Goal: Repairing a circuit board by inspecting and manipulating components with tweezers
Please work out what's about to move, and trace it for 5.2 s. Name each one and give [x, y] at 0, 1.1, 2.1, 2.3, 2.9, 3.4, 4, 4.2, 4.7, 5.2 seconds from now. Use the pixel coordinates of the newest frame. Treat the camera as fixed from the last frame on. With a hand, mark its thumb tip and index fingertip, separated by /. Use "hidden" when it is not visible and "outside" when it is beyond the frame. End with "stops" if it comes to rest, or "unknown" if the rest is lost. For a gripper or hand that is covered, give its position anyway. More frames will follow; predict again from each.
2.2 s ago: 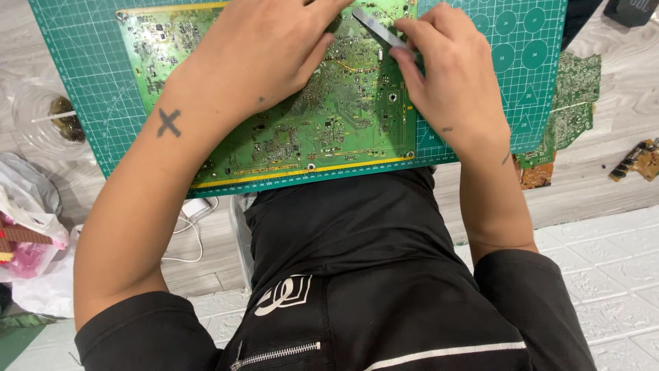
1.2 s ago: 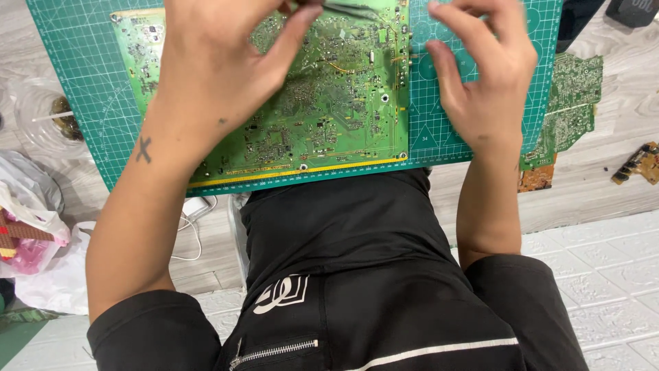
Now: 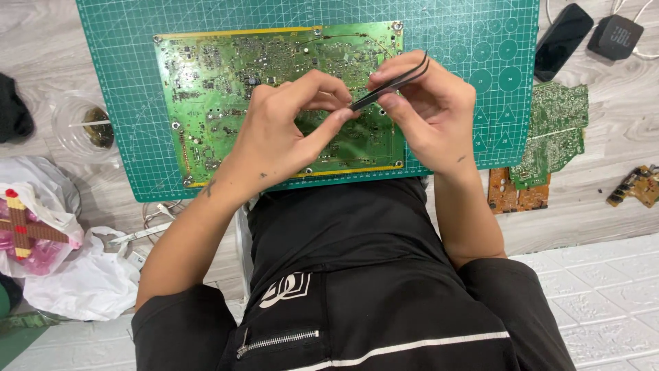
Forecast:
curved metal tweezers: [391, 85] [376, 87] [357, 86] hidden hidden hidden [359, 82] [365, 84] [393, 80] [380, 82]
left hand: [344, 116]/[345, 100] [334, 84]/[331, 83] [335, 79]/[331, 84] [337, 76]/[332, 82] [341, 74]/[337, 77] [341, 73]/[337, 76] [334, 72]/[330, 71] [329, 77]/[328, 72] [335, 85]/[334, 72] [341, 77]/[337, 74]
right hand: [381, 101]/[377, 80] [362, 90]/[356, 82] [360, 87]/[356, 84] [361, 86]/[357, 82] [359, 84]/[353, 79] [357, 85]/[353, 81] [361, 85]/[357, 76] [369, 84]/[366, 78] [389, 83]/[378, 72] [369, 85]/[365, 69]

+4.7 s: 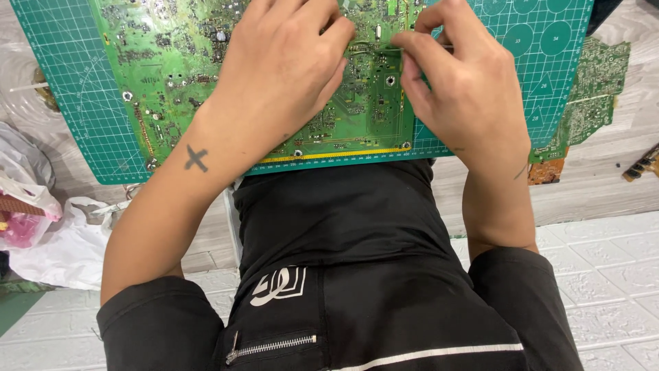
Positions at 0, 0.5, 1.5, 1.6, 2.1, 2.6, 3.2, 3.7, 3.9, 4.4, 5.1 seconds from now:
curved metal tweezers: [414, 48] [397, 52] [412, 48] [413, 48] [397, 53] hidden hidden hidden hidden hidden hidden
left hand: [339, 53]/[337, 35] [346, 41]/[341, 37] [344, 43]/[339, 30] [344, 42]/[340, 30] [336, 42]/[334, 28] [338, 34]/[333, 36] [340, 34]/[337, 37] [341, 31]/[337, 38] [338, 35]/[335, 39] [334, 37]/[335, 39] [330, 35]/[334, 37]
right hand: [409, 52]/[395, 37] [382, 54]/[378, 34] [373, 57]/[381, 40] [374, 57]/[381, 42] [380, 54]/[382, 44] [375, 50]/[370, 47] [372, 45]/[374, 44] [373, 44]/[373, 40] [373, 49]/[374, 44] [377, 49]/[373, 43] [373, 44]/[374, 44]

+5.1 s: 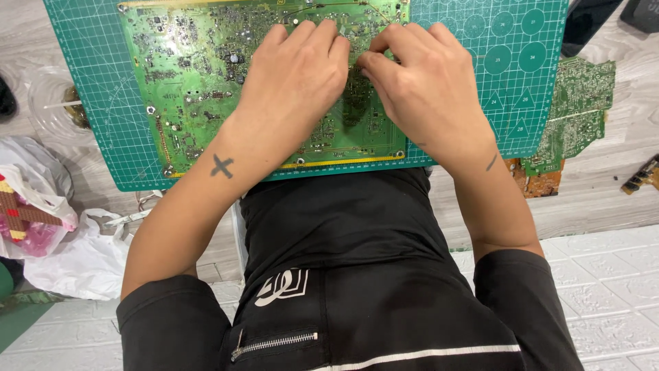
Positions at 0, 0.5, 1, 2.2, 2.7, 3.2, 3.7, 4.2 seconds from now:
curved metal tweezers: hidden hidden [448, 13] [466, 22] stops
left hand: [328, 53]/[330, 55] [326, 52]/[329, 52] [280, 105]/[292, 84] [313, 160]/[312, 149] [302, 164]/[288, 148] [316, 156]/[316, 156] [322, 152]/[331, 152] [346, 153]/[364, 141]
right hand: [366, 61]/[366, 60] [365, 57]/[363, 55] [451, 18]/outside [368, 156]/[362, 134] [363, 158]/[360, 134] [363, 154]/[364, 143] [357, 157]/[356, 151] [367, 160]/[361, 150]

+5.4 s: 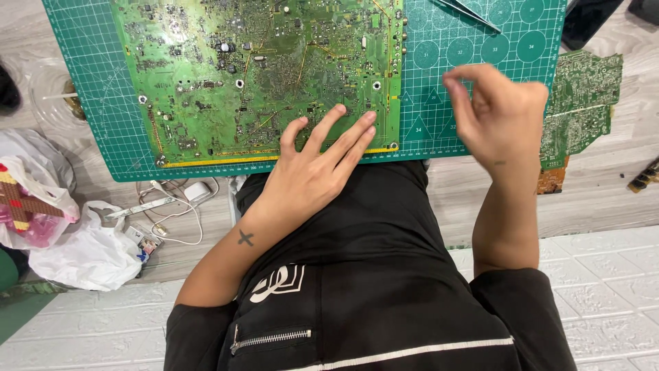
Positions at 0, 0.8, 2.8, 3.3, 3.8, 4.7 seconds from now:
left hand: [349, 151]/[368, 123] [338, 116]/[337, 77] [364, 20]/[351, 10] [363, 22]/[350, 2] [348, 45]/[364, 5] [353, 46]/[334, 19]
right hand: [447, 75]/[449, 75] [474, 16]/[474, 15] [390, 71]/[382, 58] [405, 61]/[398, 50] [398, 7]/outside [417, 37]/[409, 22]

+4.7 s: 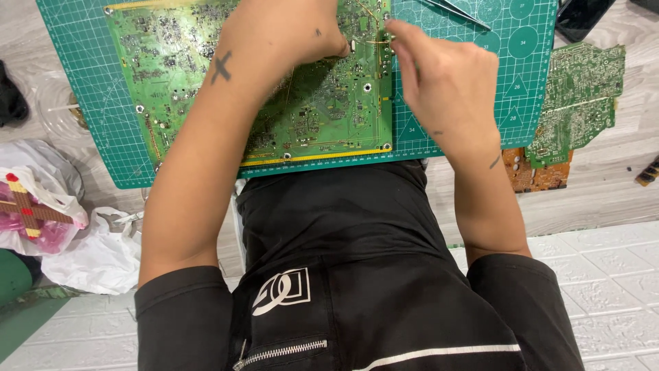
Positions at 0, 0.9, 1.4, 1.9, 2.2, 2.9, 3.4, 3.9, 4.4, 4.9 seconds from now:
large green circuit board: [257, 81] [247, 105] [243, 110] [249, 83] [260, 77] stops
left hand: [340, 46]/[320, 20] [350, 81]/[375, 9] [354, 82]/[378, 15] [349, 49]/outside [346, 45]/outside [335, 32]/outside [141, 57]/[146, 58] [332, 161]/[329, 142] [330, 146]/[333, 131] [332, 149]/[312, 147]
right hand: [403, 36]/[393, 21] [401, 97]/[401, 84] [395, 93]/[381, 89] [390, 70]/[377, 57] [391, 69]/[378, 53] [351, 151]/[379, 89] [392, 120]/[409, 76] [472, 54]/[461, 50] [440, 123]/[416, 118] [375, 178]/[359, 162]

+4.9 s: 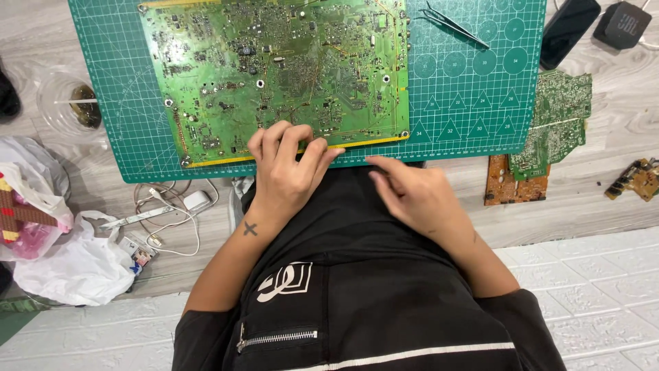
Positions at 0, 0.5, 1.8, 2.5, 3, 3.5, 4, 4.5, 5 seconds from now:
left hand: [342, 145]/[322, 143] [340, 143]/[345, 140] [387, 130]/[396, 108] [397, 141]/[419, 120] [189, 127]/[201, 122] [165, 140]/[170, 130] [267, 125]/[257, 103] [264, 137]/[255, 118] [153, 132]/[166, 154]
right hand: [379, 175]/[365, 159] [348, 192]/[336, 165] [447, 158]/[437, 153] [474, 167]/[465, 151] [490, 158]/[480, 141] [529, 160]/[517, 145] [527, 157]/[514, 143] [526, 156]/[515, 142] [550, 157]/[538, 146]

